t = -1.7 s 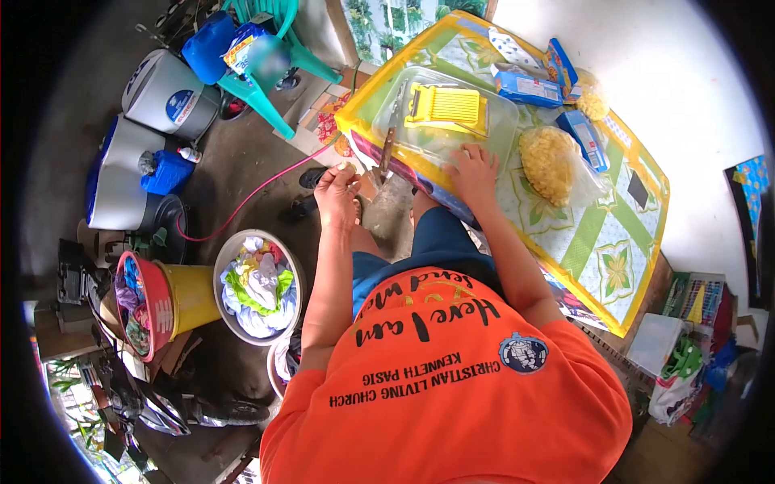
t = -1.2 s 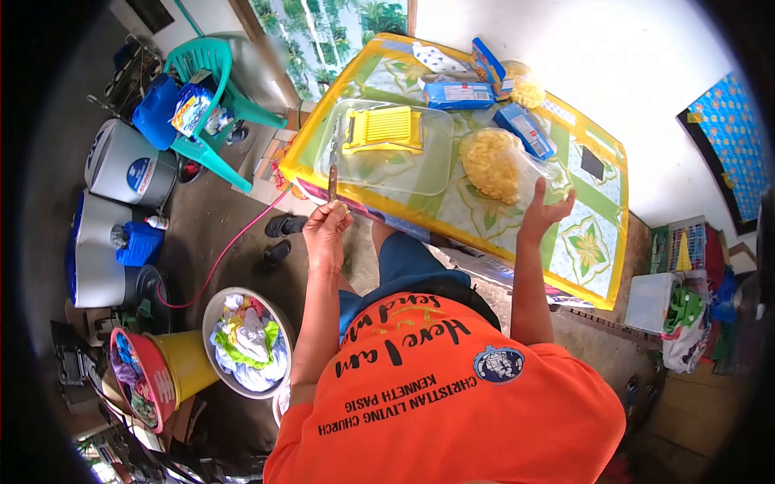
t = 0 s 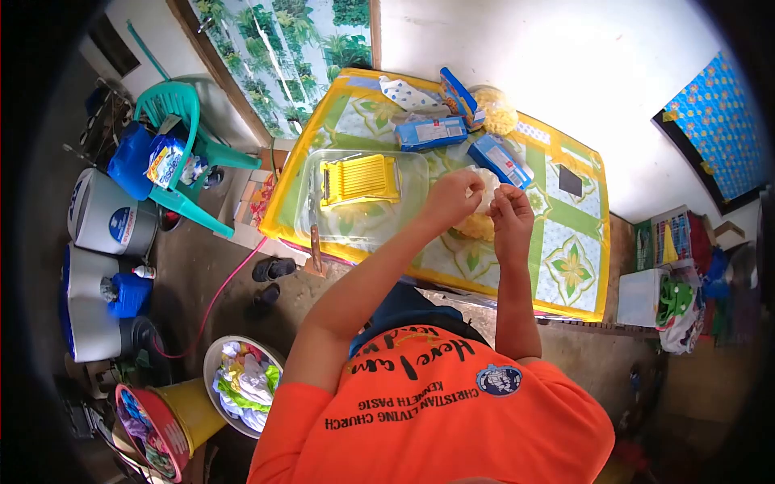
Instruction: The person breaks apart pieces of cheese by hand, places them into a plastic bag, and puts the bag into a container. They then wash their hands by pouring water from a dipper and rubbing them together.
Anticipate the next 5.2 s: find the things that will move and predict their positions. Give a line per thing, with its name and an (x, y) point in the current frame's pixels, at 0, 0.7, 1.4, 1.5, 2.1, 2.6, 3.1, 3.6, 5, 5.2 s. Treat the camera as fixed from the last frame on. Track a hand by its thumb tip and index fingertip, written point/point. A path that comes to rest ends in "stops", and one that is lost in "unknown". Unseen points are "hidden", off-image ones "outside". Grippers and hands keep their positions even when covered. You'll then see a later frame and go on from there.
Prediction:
left hand: (481, 192)/(479, 187) (468, 179)/(473, 178) (469, 175)/(468, 164) (468, 175)/(469, 158) (474, 170)/(470, 137) (482, 177)/(474, 164) (491, 139)/(488, 139) (506, 169)/(506, 163) (489, 202)/(496, 193) (485, 206)/(490, 197)
right hand: (501, 194)/(500, 190) (505, 176)/(507, 174) (474, 201)/(502, 178) (471, 199)/(496, 177) (499, 193)/(508, 186) (481, 188)/(491, 172) (515, 173)/(522, 161) (489, 179)/(499, 163) (505, 180)/(505, 151) (508, 217)/(509, 207)

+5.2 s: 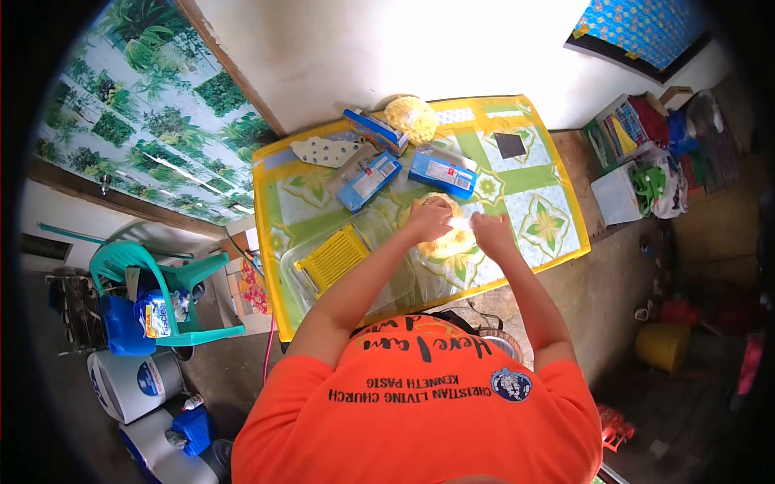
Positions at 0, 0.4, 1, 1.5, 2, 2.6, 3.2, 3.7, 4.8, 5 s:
clear plastic bag of cheese pieces: (442, 230) (422, 219) (434, 221) (447, 227) (440, 217) (438, 221) (440, 219) (439, 222) stops
left hand: (449, 231)/(449, 220) (448, 229)/(449, 222) (451, 233)/(450, 227) (444, 220)/(445, 213) (444, 213)/(444, 207) (442, 215)/(441, 209) (444, 210)/(442, 206) (446, 210)/(444, 209) (439, 201)/(438, 204) (440, 203)/(442, 206)
right hand: (473, 231)/(469, 220) (420, 205)/(408, 206) (453, 201)/(454, 201) (451, 207)/(449, 210) (444, 224)/(455, 201) (448, 221)/(470, 191) (448, 218)/(471, 189) (450, 216)/(475, 184) (456, 207)/(458, 201) (448, 217)/(450, 212)

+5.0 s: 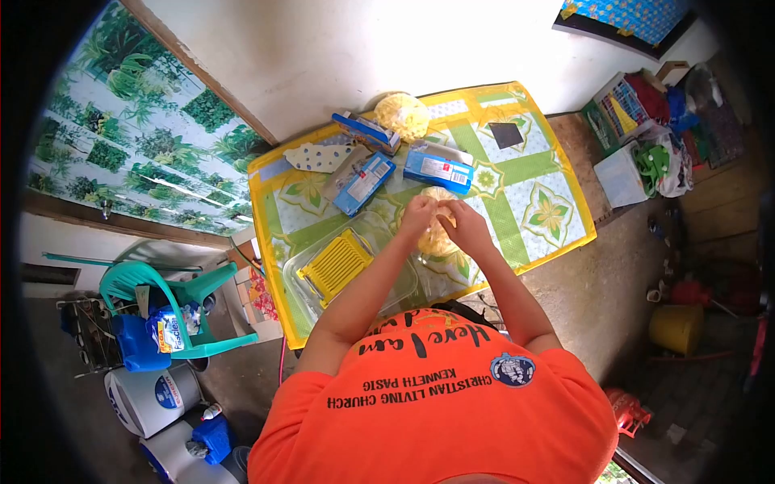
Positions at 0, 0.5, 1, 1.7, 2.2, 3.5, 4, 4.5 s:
clear plastic bag of cheese pieces: (437, 226) (441, 226) (446, 224) (462, 130) (454, 103) stops
open blue cheese carton: (362, 183) (362, 183) (362, 183) (362, 183) (362, 183) (353, 183) (410, 201) (417, 222)
open blue cheese carton: (438, 167) (438, 167) (438, 167) (438, 167) (438, 167) (438, 167) (478, 160) (427, 192)
left hand: (436, 201)/(438, 204) (448, 213)/(452, 203) (447, 213)/(442, 210) (472, 96)/(463, 96) (447, 97)/(453, 87) (360, 210)/(352, 183) (409, 224)/(419, 207) (414, 247)/(425, 229)
right hand: (444, 216)/(445, 211) (450, 212)/(454, 205) (496, 206)/(518, 191) (493, 216)/(517, 202) (492, 214)/(516, 201) (461, 194)/(488, 168) (482, 190)/(502, 165) (445, 224)/(440, 198)

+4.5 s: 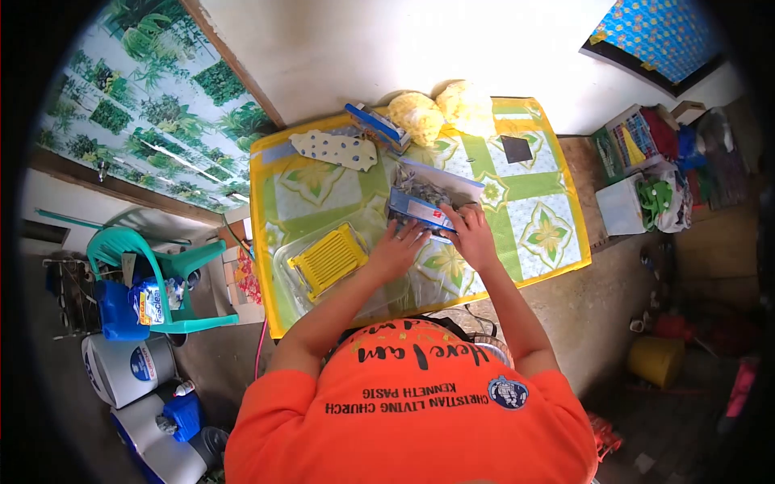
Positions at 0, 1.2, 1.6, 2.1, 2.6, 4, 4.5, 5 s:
open blue cheese carton: (418, 226) (412, 221) (418, 218) (416, 221) (425, 226) (433, 223) (429, 222) (441, 204)
open blue cheese carton: (434, 198) (440, 210) (439, 207) (437, 209) (438, 216) (441, 197) (450, 201) (461, 199)
blue cheese carton with orange print: (377, 126) (377, 126) (377, 126) (377, 126) (377, 126) (434, 253) (438, 251) (437, 241)
left hand: (411, 251)/(425, 234) (409, 216)/(408, 212) (413, 225)/(412, 212) (411, 242)/(418, 220) (414, 239)/(419, 222) (412, 254)/(419, 198) (416, 253)/(428, 217) (333, 253)/(310, 223)
right hand: (446, 232)/(446, 206) (420, 247)/(429, 221) (423, 246)/(430, 239) (425, 247)/(428, 244) (404, 193)/(409, 180) (448, 270)/(454, 234) (443, 251)/(448, 239) (437, 254)/(454, 209)

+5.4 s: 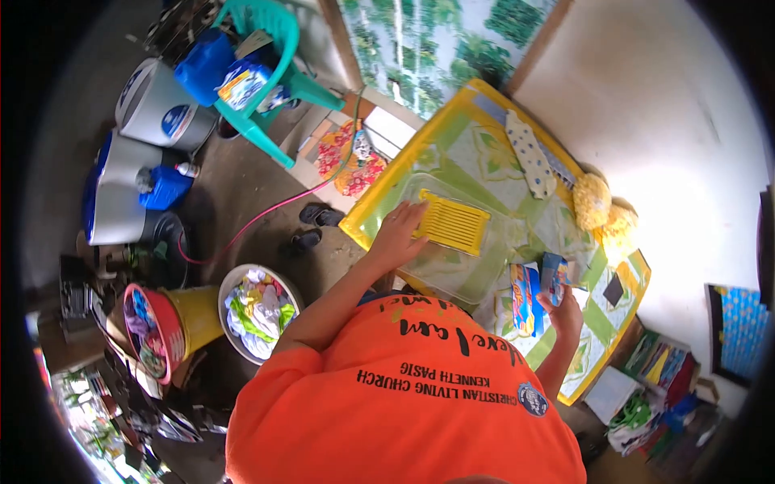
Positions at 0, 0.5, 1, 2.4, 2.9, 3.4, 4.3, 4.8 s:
open blue cheese carton: (570, 283) (562, 301) (562, 301) hidden hidden hidden hidden hidden
blue cheese carton with orange print: (526, 299) (544, 295) (544, 295) hidden hidden hidden hidden hidden
pink water hose: (248, 223) (248, 223) (248, 223) (248, 223) (248, 223) (248, 223) (199, 265) (181, 235)
left hand: (425, 239)/(425, 202) (296, 245)/(281, 216) (221, 279)/(205, 260) (150, 249)/(146, 247) (135, 225)/(133, 225) (144, 215)/(144, 221) (179, 239)/(177, 244) (168, 218)/(167, 220)
right hand: (538, 297)/(564, 284) (419, 269)/(445, 244) (296, 253)/(310, 221) (181, 198)/(187, 188) (166, 161)/(171, 155) (146, 163)/(148, 161) (179, 208)/(181, 207) (179, 210)/(180, 212)

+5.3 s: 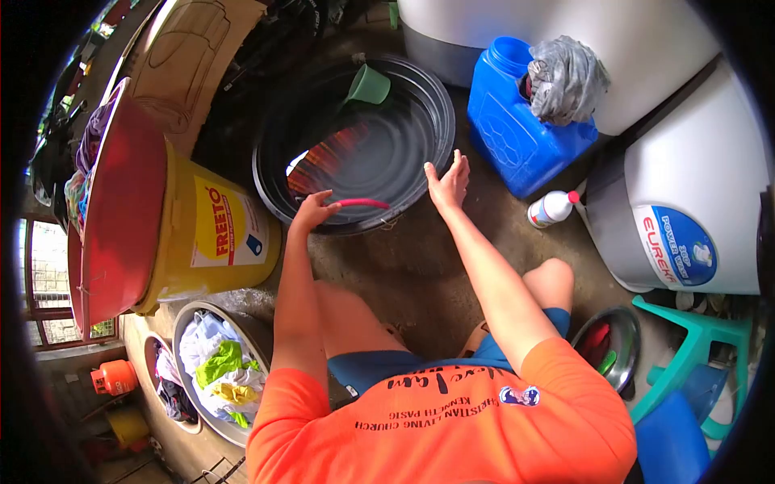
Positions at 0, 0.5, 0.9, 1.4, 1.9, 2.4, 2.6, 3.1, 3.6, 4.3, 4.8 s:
pink water hose: (329, 207) (307, 220) stops
green plastic water dipper: (369, 86) (369, 86) (374, 93) (403, 108) (402, 133) (398, 162) (422, 183) (419, 183) (425, 191) (414, 194) (407, 193)
left hand: (341, 207)/(329, 191) (353, 113)/(334, 103) (373, 106)/(358, 95) (390, 117)/(380, 115) (384, 129)/(382, 125) (371, 167)/(363, 164) (402, 189)/(397, 185) (393, 194)/(384, 197) (405, 202)/(397, 198) (390, 205)/(381, 205) (380, 204)/(373, 213)
right hand: (428, 167)/(461, 152) (427, 163)/(451, 148) (427, 164)/(449, 148) (427, 164)/(448, 149) (428, 164)/(449, 149) (443, 195)/(451, 190) (440, 212)/(439, 205) (452, 202)/(457, 215) (440, 209)/(441, 211) (429, 217)/(428, 212) (450, 209)/(452, 222)

